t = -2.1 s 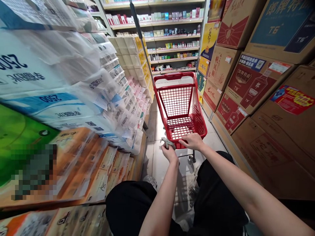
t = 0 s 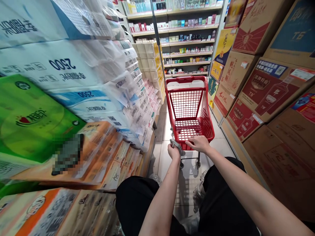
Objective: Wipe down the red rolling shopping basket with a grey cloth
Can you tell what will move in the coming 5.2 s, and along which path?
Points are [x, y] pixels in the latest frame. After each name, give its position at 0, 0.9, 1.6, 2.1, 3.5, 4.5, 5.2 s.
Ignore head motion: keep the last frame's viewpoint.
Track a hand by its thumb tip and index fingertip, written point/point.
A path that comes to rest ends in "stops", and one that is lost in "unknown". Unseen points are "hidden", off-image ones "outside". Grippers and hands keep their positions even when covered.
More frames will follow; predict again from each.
grey cloth: hidden [176, 138] [179, 136] [176, 139] [183, 146] [179, 141] [177, 145]
right hand: [187, 141]/[192, 144] [190, 140]/[195, 143] [193, 140]/[198, 142] [191, 140]/[196, 142] [199, 129]/[200, 135] [197, 129]/[196, 137] [193, 130]/[193, 136]

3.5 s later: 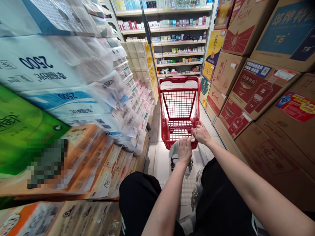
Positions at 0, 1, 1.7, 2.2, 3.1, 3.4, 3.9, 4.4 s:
red rolling shopping basket: [181, 115] [178, 116] [178, 116] [179, 117] [182, 116] [183, 115] [184, 114] [187, 113]
grey cloth: [176, 148] [172, 143] [170, 147] [170, 142] [173, 139] [177, 137] [168, 130] [178, 136]
left hand: [189, 142]/[191, 138] [168, 146]/[174, 139] [182, 146]/[184, 140] [174, 145]/[176, 141] [176, 141]/[177, 141] [176, 137]/[178, 135] [162, 128]/[164, 128] [182, 136]/[181, 135]
right hand: [192, 130]/[193, 136] [189, 131]/[189, 138] [186, 131]/[186, 137] [187, 132]/[189, 137] [185, 135]/[190, 141] [190, 137]/[195, 143] [192, 136]/[196, 142] [195, 136]/[199, 141]

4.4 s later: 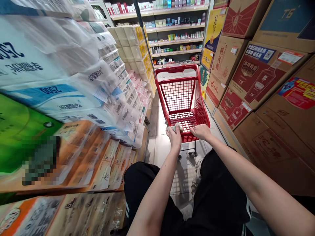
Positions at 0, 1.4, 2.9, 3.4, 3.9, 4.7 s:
grey cloth: [173, 129] [174, 120] [167, 130] [168, 123] [170, 124] [170, 121]
left hand: [178, 129]/[176, 128] [175, 121]/[173, 119] [169, 131]/[169, 129] [171, 124]/[167, 120] [171, 125]/[170, 123] [172, 123]/[169, 120]

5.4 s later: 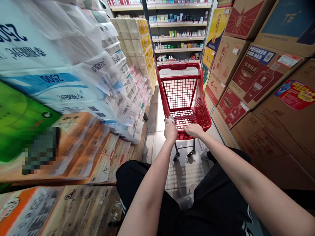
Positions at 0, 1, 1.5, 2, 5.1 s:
grey cloth: [171, 120] [171, 112] [171, 118] [171, 124] hidden
left hand: [174, 123]/[170, 121] [174, 114]/[171, 113] [172, 118]/[173, 117] [174, 126]/[174, 123] unknown
right hand: [183, 126]/[188, 132] [188, 127]/[192, 132] [190, 128]/[194, 133] [190, 128]/[194, 133] [195, 130]/[200, 135]

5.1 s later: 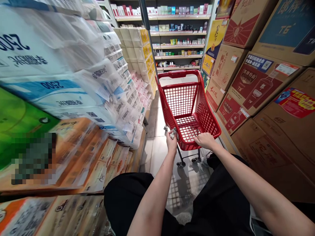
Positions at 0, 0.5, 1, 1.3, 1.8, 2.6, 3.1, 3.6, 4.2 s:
grey cloth: hidden [173, 129] [173, 129] [177, 129] [174, 121] [168, 116] [172, 127] [167, 118] hidden
right hand: [195, 137]/[201, 142] [195, 137]/[200, 141] [195, 135]/[200, 141] [193, 136]/[197, 141] [195, 138]/[199, 143] [191, 138]/[195, 143] [192, 137]/[195, 142] [194, 141]/[198, 147] [191, 133]/[193, 140]

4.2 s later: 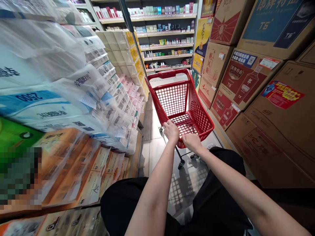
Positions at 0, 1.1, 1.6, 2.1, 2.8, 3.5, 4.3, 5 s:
red rolling shopping basket: [179, 109] [172, 112] [171, 111] [170, 111] [172, 112] [174, 110] [171, 113] [167, 114]
grey cloth: hidden hidden [174, 130] [157, 126] [164, 129] [167, 123] [165, 128] [164, 132]
left hand: [173, 125]/[172, 123] [167, 124]/[167, 123] [178, 131]/[178, 129] [157, 126]/[154, 123] [171, 129]/[168, 123] [170, 125]/[168, 124] [166, 128]/[163, 126] [171, 135]/[167, 132]

